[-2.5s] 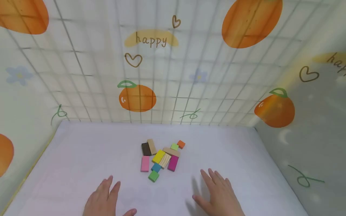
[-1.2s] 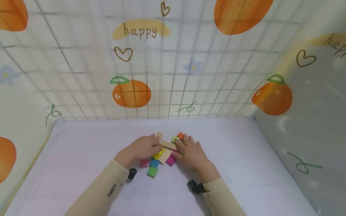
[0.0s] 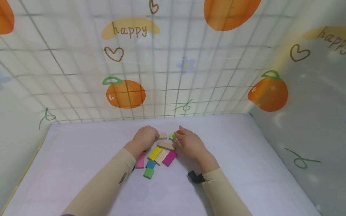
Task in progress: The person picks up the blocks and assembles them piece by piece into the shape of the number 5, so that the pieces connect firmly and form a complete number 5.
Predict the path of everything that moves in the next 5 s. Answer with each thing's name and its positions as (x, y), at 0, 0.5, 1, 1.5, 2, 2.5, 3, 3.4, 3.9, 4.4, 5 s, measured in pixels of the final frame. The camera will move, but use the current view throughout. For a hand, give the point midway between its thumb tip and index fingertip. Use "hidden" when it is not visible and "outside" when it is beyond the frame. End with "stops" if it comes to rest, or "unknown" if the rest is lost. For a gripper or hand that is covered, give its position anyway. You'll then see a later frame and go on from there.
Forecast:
plain wooden block: (165, 146) (165, 146) (165, 146) (165, 146) (165, 146) (165, 146) (158, 149) (146, 154) (146, 154) (147, 147) (142, 152)
magenta block: (170, 158) (170, 158) (170, 158) (170, 158) (170, 158) (170, 158) (167, 160) (161, 170) (157, 170) stops
yellow block: (155, 153) (155, 153) (155, 153) (155, 153) (155, 153) (155, 153) (148, 161) (139, 163) stops
blue square block: (151, 164) (151, 164) (151, 164) (151, 164) (151, 164) (151, 164) (150, 172) stops
green square block: (148, 173) (148, 173) (148, 173) (148, 173) (148, 173) (148, 173) (148, 179) stops
left hand: (168, 138) (171, 136) (173, 136) (173, 136) (171, 133) (173, 138) (166, 159) (156, 153) (157, 152) (164, 156) (159, 160)
right hand: (185, 137) (187, 138) (186, 138) (184, 137) (182, 137) (183, 137) (181, 148) (171, 155) (178, 138) (175, 140) (176, 140)

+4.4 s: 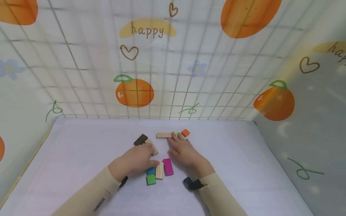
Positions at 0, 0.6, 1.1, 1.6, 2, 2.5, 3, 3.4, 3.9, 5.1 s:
dark brown block: (141, 140) (141, 140) (142, 137) (146, 141) (151, 138) stops
plain wooden block: (152, 147) (147, 152) (155, 162) (173, 154) (178, 153) (181, 152) (185, 151) stops
striped wood-grain block: (159, 171) (159, 171) (159, 171) (159, 171) (159, 171) (159, 171) (162, 172) (159, 172) (155, 157) (152, 150)
yellow block: (143, 161) (143, 161) (142, 169) (142, 169) (142, 169) (142, 169) (142, 169) (145, 162) hidden hidden
blue square block: (150, 172) (150, 172) (150, 172) (150, 172) (150, 172) (150, 172) (150, 172) (148, 174) (145, 177) (141, 181)
green square block: (151, 180) (151, 180) (151, 180) (151, 180) (151, 180) (151, 180) (151, 180) (152, 181) (151, 187) (151, 187)
left hand: (168, 158) (163, 161) (161, 148) (161, 146) (166, 146) (168, 145) (168, 146) (163, 179) (164, 169) (165, 161)
right hand: (179, 143) (180, 142) (168, 155) (186, 152) (192, 151) (181, 157) (179, 165) (180, 170) (173, 163) (167, 158)

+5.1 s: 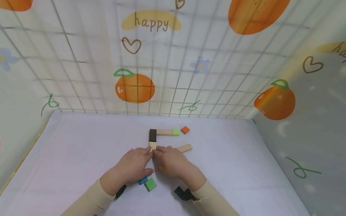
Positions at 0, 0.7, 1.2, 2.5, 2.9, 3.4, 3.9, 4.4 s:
plain wooden block: (184, 148) (184, 148) (184, 148) (182, 149) (179, 150) (167, 153) stops
magenta block: hidden hidden hidden (173, 163) (174, 161) (179, 174) (178, 176) (178, 176)
left hand: (165, 158) (165, 158) (165, 159) (183, 185) (189, 187) (189, 190) (179, 176) (177, 177)
right hand: (167, 155) (167, 155) (167, 155) (198, 148) (191, 148) (180, 150) (183, 154) (184, 154)

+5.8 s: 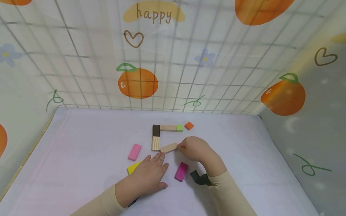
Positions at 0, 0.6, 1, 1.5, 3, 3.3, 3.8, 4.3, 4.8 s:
orange square block: (189, 125) (189, 125) (189, 125) (189, 125) (184, 149) stops
magenta block: (181, 172) (181, 172) (181, 172) (181, 172) (182, 181) (183, 181) (183, 181) (183, 179) (182, 175)
left hand: (179, 173) (178, 172) (178, 173) (179, 175) (191, 199) (191, 199) (191, 199) (191, 198) (190, 193)
right hand: (190, 147) (189, 145) (189, 146) (191, 142) (200, 146) (199, 146) (196, 147) (200, 146) (198, 161)

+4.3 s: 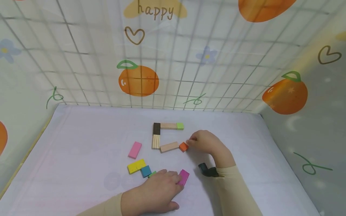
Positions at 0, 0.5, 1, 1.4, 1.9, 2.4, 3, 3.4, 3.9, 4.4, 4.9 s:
magenta block: (183, 177) (183, 173) (185, 173) (188, 168) (190, 161) stops
yellow block: (137, 166) (137, 166) (137, 166) (137, 166) (137, 166) (137, 166) (137, 166) (143, 165) (161, 167) (183, 185) (182, 184)
left hand: (192, 196) (190, 191) (194, 194) (195, 191) (195, 194) (186, 190) (144, 161) (145, 164) (165, 172) (185, 190) (186, 202)
right hand: (200, 144) (199, 159) (202, 156) (204, 157) (205, 152) (206, 152) (206, 150) (206, 149) (207, 147) (207, 149) (209, 149)

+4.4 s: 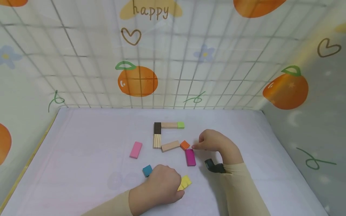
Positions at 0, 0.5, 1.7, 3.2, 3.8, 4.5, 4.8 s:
yellow block: (184, 183) (183, 182) (193, 175) (191, 173) stops
pink block: (136, 150) (136, 150) (136, 150) (136, 150) (158, 159) (178, 180) (179, 180)
left hand: (187, 188) (188, 200) (199, 197) (172, 178) (165, 161) (182, 180) (183, 197)

